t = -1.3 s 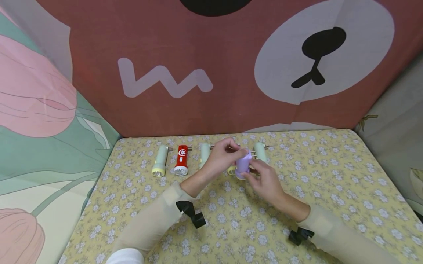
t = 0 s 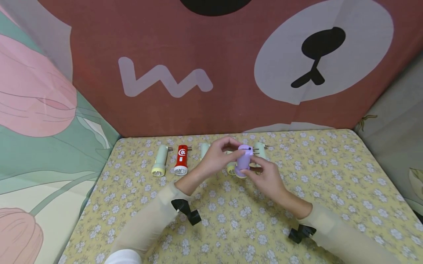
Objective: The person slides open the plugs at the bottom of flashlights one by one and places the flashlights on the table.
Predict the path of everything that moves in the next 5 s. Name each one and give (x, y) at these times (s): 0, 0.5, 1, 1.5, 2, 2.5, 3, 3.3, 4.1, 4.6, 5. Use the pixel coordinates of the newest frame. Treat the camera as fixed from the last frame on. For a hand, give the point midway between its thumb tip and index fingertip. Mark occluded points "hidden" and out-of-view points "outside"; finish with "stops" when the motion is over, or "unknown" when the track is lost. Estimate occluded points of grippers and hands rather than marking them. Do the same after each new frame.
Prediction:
purple flashlight: (243, 161) (243, 160) (243, 159) (242, 151) (241, 151) (246, 146) (248, 148) (255, 149) (279, 149) (290, 149) (294, 151)
left hand: (245, 150) (245, 155) (245, 151) (240, 138) (239, 135) (242, 137) (246, 140) (253, 141) (276, 140) (288, 141) (291, 143)
right hand: (244, 164) (244, 165) (244, 162) (248, 161) (247, 163) (251, 158) (254, 158) (262, 159) (287, 158) (299, 157) (303, 157)

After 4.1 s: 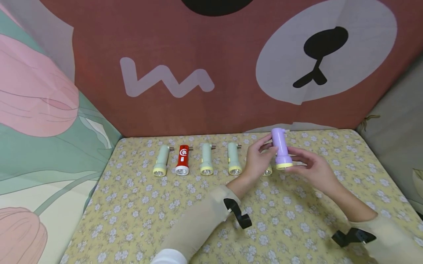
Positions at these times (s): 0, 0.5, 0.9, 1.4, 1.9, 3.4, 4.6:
purple flashlight: (281, 149) (292, 150) (295, 151) (296, 155) (297, 158) stops
left hand: (278, 141) (289, 141) (292, 143) (294, 149) (295, 152) (294, 154) unknown
right hand: (289, 158) (300, 158) (304, 157) (305, 161) (305, 164) unknown

